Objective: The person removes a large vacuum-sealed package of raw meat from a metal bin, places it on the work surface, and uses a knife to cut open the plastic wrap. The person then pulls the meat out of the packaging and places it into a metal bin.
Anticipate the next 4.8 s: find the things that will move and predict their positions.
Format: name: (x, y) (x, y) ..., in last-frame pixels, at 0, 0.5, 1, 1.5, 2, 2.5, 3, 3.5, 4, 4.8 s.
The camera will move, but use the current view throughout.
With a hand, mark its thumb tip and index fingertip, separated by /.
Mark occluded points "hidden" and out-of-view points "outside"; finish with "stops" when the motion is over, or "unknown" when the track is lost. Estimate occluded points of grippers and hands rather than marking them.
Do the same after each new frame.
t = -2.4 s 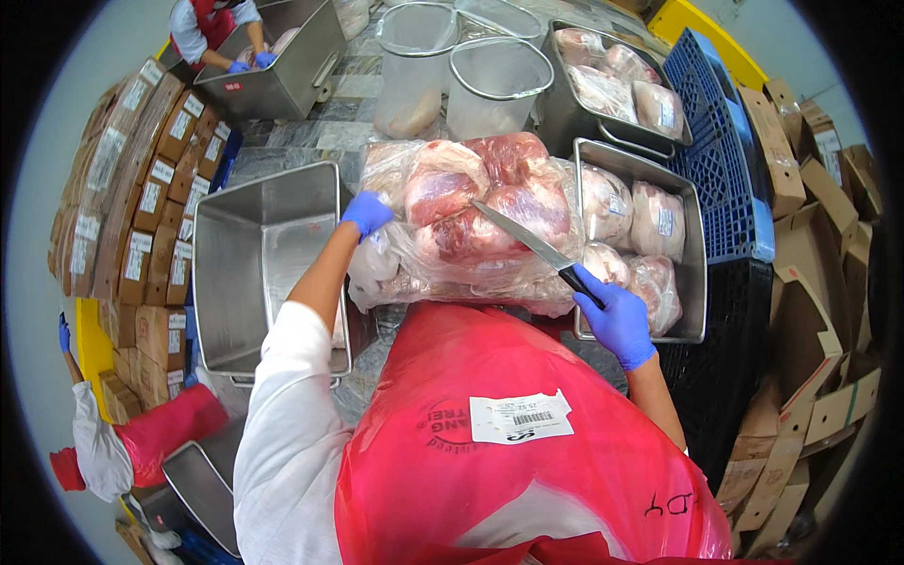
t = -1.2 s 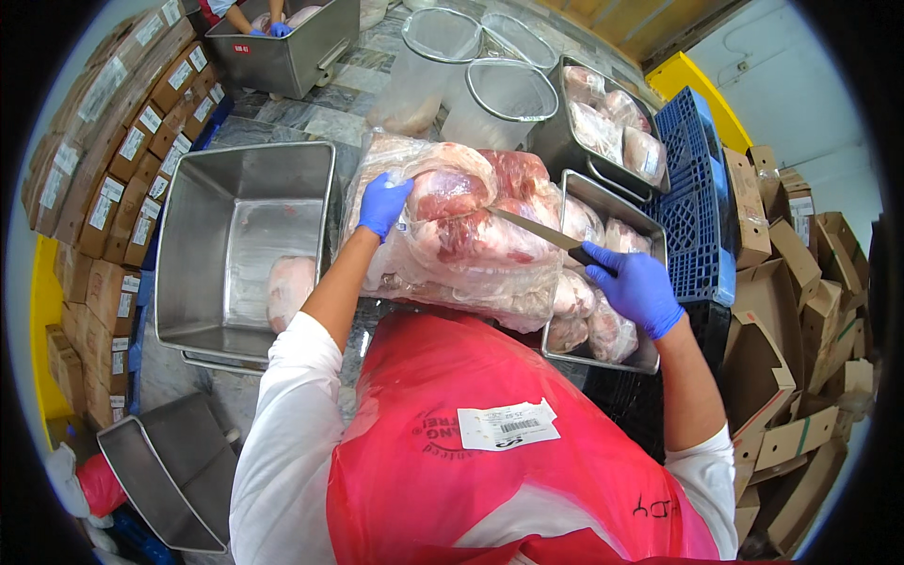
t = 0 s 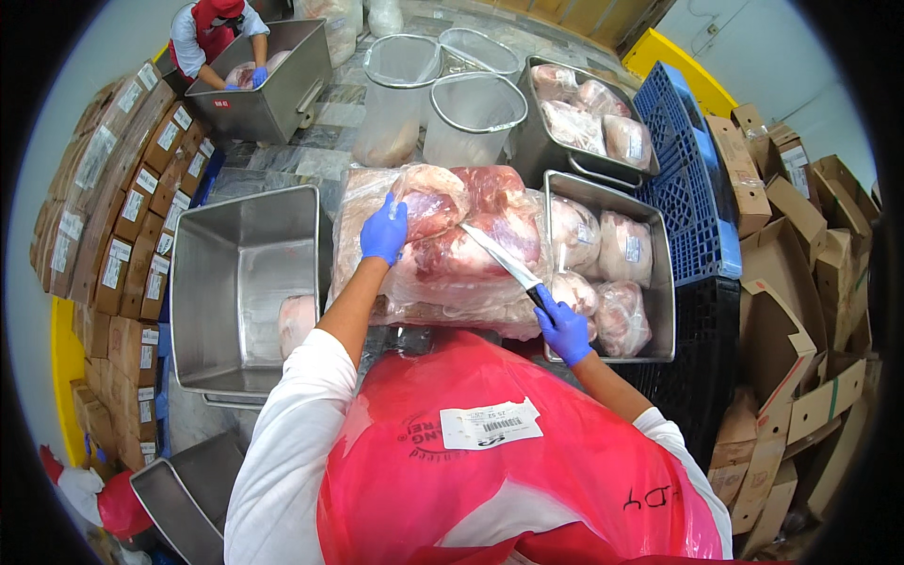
black-handled knife: (514, 267) (518, 260) (491, 208) (499, 227) (506, 265) (509, 264) (509, 264) (506, 270) (579, 264) (568, 233)
clear plastic wrap: (412, 274) (415, 273) (420, 276) (421, 278) (416, 281) (415, 277) (410, 280) (389, 274) (389, 278) (410, 250)
left hand: (404, 205)/(390, 194) (402, 207)/(386, 198) (408, 212)/(392, 204) (400, 216)/(390, 208) (396, 213)/(389, 204) (395, 209)/(388, 203) (393, 210)/(387, 202) (383, 206)/(376, 199) (376, 218)/(369, 221) (406, 236)/(374, 202)
right hand: (537, 312)/(540, 287) (564, 285)/(557, 260) (552, 209)/(543, 197) (556, 264)/(548, 239) (536, 317)/(538, 290) (541, 310)/(540, 281) (538, 312)/(539, 284) (519, 315)/(523, 289) (556, 300)/(570, 282) (452, 214)/(444, 214)

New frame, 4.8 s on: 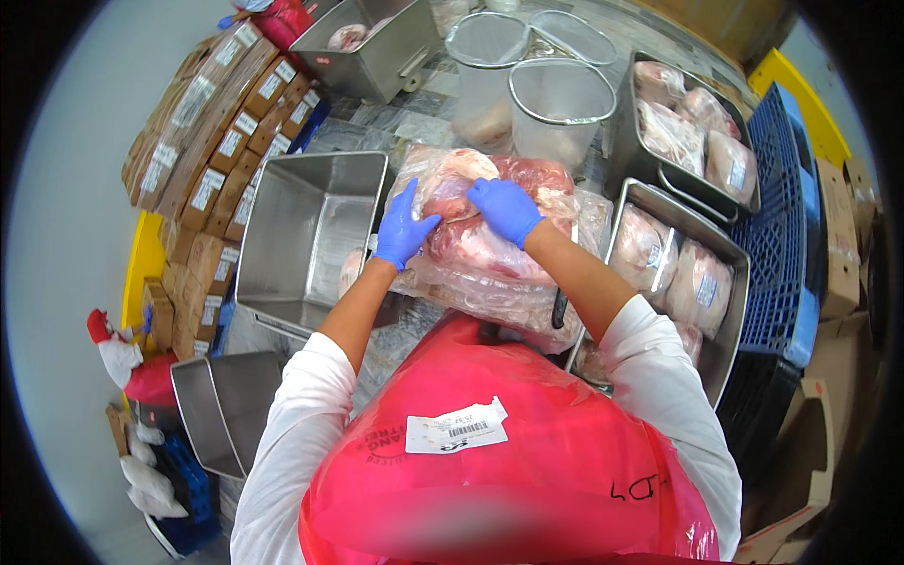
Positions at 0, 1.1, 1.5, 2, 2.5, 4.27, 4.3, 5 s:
clear plastic wrap: (435, 233) (453, 213) (441, 214) (450, 212) (447, 217) (426, 260) (426, 260) (414, 259)
left hand: (437, 219)/(412, 181) (460, 219)/(458, 208) (439, 213)/(447, 211) (458, 230)/(446, 210) (452, 214)/(453, 216) (403, 199)/(408, 216) (403, 199)/(407, 216) (398, 201)/(409, 207)
right hand: (482, 205)/(476, 203) (473, 191)/(462, 175) (482, 213)/(475, 194) (480, 196)/(477, 196) (465, 184)/(463, 185) (456, 223)/(462, 196) (457, 222)/(462, 196) (574, 262)/(581, 258)

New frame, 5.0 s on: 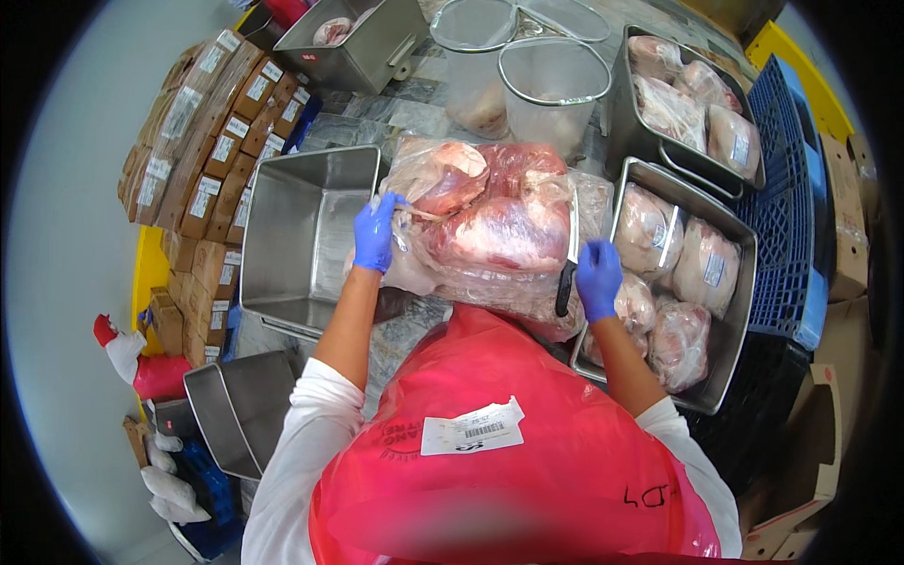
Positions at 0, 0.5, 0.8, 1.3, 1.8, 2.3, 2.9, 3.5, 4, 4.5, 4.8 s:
black-handled knife: (572, 251) (579, 260) (627, 277) (500, 260) (471, 204) (522, 270) (514, 264) (498, 233) (530, 261) (511, 245) (507, 249)
clear plastic wrap: (411, 254) (386, 241) (401, 256) (425, 251) (429, 259) (422, 263) (421, 255) (426, 249) (432, 249) (429, 246) (439, 248)
left hand: (390, 196)/(402, 202) (399, 169)/(406, 175) (406, 202)/(412, 208) (443, 217)/(446, 218) (445, 220)/(445, 224) (432, 224)/(430, 227) (432, 209)/(436, 214) (444, 199)/(444, 211) (421, 198)/(419, 210) (421, 196)/(425, 211) (428, 196)/(430, 207)
right hand: (575, 248)/(581, 244) (569, 295)/(582, 292) (615, 322)/(615, 325) (529, 311)/(531, 281) (481, 202)/(490, 192) (541, 327)/(539, 292) (540, 324)/(540, 289) (512, 267)/(518, 248) (538, 317)/(543, 288) (539, 303)/(534, 269) (525, 301)/(518, 269)

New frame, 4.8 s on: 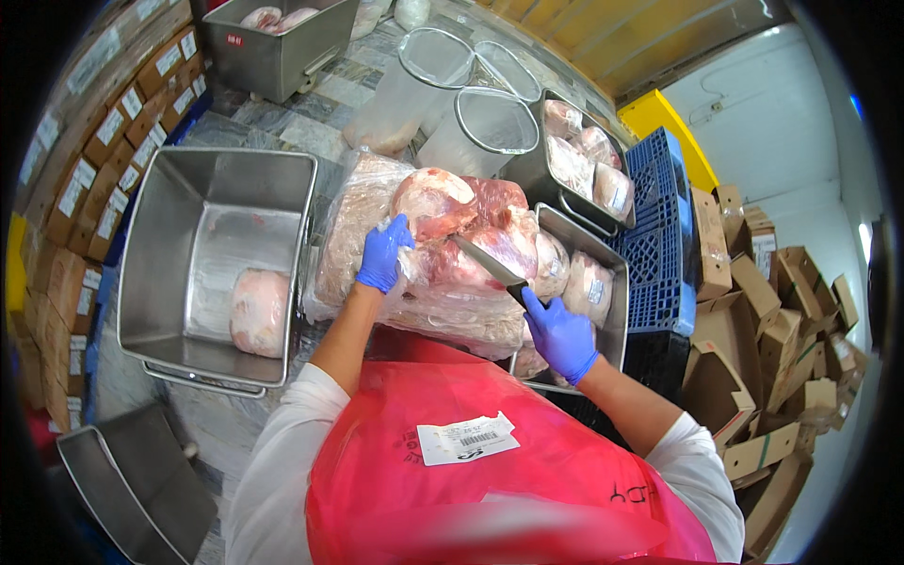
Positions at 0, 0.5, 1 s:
black-handled knife: (503, 274) (446, 185) (454, 176)
right hand: (531, 316)/(527, 290) (456, 180)/(457, 170) (463, 175)/(466, 157)

